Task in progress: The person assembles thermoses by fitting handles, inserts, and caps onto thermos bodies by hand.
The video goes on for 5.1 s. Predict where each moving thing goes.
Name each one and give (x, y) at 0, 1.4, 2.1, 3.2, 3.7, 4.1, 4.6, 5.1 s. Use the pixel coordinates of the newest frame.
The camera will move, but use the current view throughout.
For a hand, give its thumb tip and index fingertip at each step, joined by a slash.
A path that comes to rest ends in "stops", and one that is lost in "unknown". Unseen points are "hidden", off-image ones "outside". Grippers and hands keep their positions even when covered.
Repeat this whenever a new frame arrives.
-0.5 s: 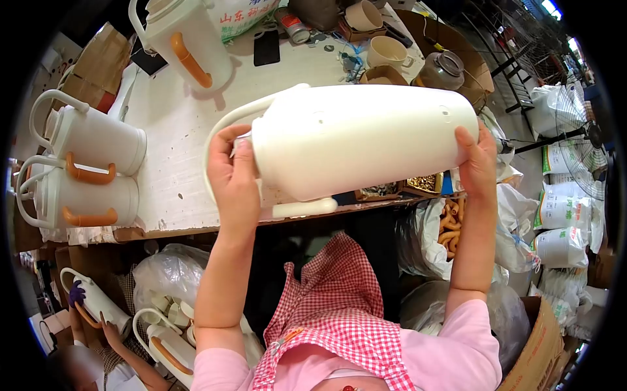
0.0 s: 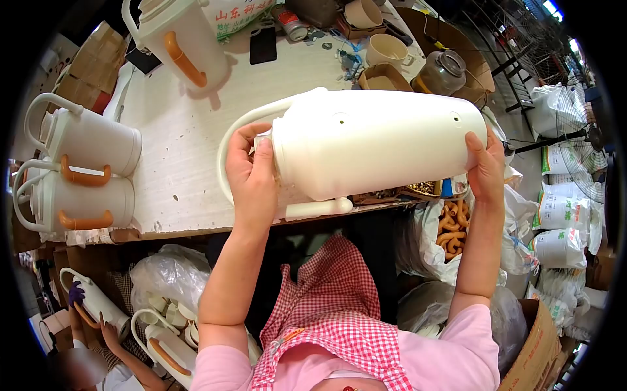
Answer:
white plastic thermos body: (372, 142) (407, 144) (398, 141) (389, 157) (346, 158) (346, 162) (353, 166) (337, 146)
orange curved thermos handle: hidden hidden (474, 249) (438, 262) (418, 180) (403, 140) (392, 125) (362, 105)
left hand: (264, 138)/(270, 125) (364, 126)/(353, 96) (360, 123)/(349, 96) (366, 148)/(338, 103) (348, 144)/(326, 106) stops
right hand: (469, 132)/(463, 116) (448, 245)/(452, 245) (478, 244)/(470, 240) (424, 262)/(427, 241) (379, 81)/(385, 127) (343, 89)/(364, 109) (339, 98)/(370, 102) (333, 114)/(362, 103)

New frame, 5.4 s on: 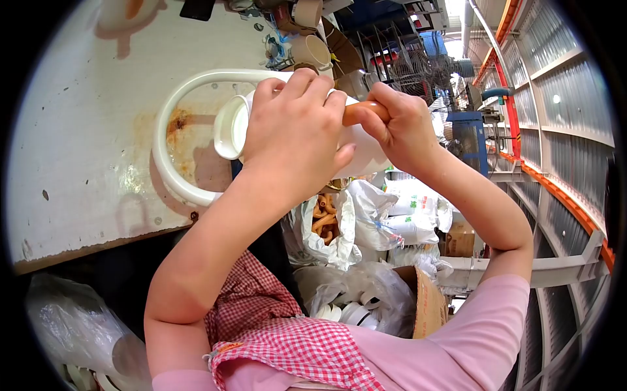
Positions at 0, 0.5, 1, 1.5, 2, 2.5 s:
white plastic thermos body: (328, 132) (334, 140) (353, 154) (373, 162) (348, 199) outside
orange curved thermos handle: (378, 114) (375, 114) (406, 136) (401, 107) (410, 100) (187, 375)
left hand: (338, 144)/(336, 103) (336, 141)/(342, 101) (380, 152)/(390, 112) (394, 115)/(382, 95) (401, 127)/(377, 79) outside/(132, 379)
right hand: (349, 115)/(374, 110) (347, 116)/(370, 110) (405, 151)/(399, 144) (401, 164)/(398, 159) (333, 177)/(331, 165) (323, 165)/(325, 160)

